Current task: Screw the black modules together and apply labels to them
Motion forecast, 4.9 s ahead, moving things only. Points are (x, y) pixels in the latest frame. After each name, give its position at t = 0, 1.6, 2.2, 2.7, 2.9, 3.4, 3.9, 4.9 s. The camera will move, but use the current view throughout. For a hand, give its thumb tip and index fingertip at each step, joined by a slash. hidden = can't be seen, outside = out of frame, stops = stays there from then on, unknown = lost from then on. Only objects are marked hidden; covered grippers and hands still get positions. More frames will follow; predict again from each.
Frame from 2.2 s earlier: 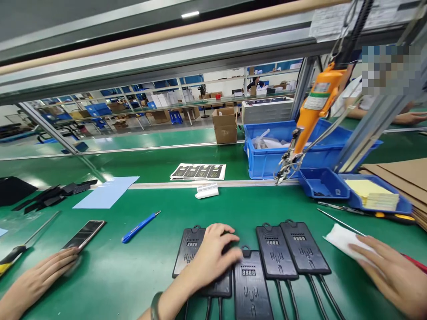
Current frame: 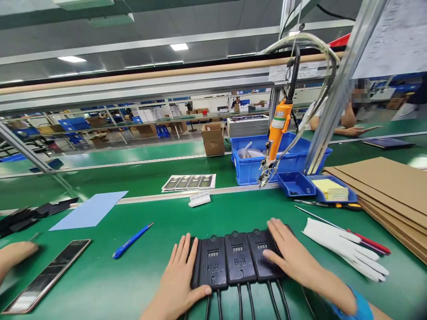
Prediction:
black module with cables: (213, 262) hidden hidden hidden hidden hidden hidden (218, 272)
black module with cables: (287, 244) hidden hidden hidden hidden hidden (294, 255) (294, 255)
white sheet of black labels: hidden (193, 185) (188, 182) (191, 250) (238, 246) (230, 278) (177, 271) (177, 271)
black label with green markings: hidden hidden hidden (214, 236) (240, 249) (259, 273) (292, 232) (292, 246)
left hand: (213, 291)/(203, 241) (195, 231)/(192, 218) (188, 227)/(190, 218) (197, 247)/(210, 228) (222, 271)/(233, 237) (245, 234)/(239, 250) (274, 277)/(273, 243) (306, 305)/(284, 268)
right hand: (258, 264)/(258, 235) (207, 191)/(207, 193) (197, 176)/(197, 182) (224, 232)/(223, 234) (239, 232)/(231, 226) (268, 255)/(265, 262) (300, 212)/(301, 216) (290, 220)/(292, 228)

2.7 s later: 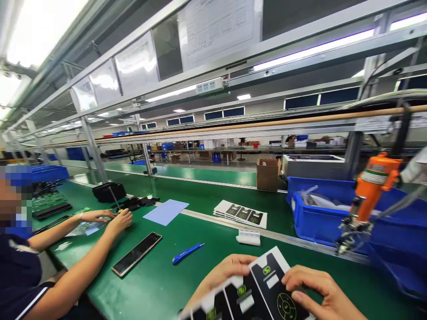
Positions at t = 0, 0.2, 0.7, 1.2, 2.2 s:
white sheet of black labels: (244, 293) outside outside (223, 311) (223, 311)
black label with green markings: (278, 292) outside outside outside outside
left hand: (260, 294)/(272, 278) outside/(307, 308) (330, 314)/outside outside outside
right hand: (292, 293)/(288, 295) (317, 306)/(303, 289) outside outside outside

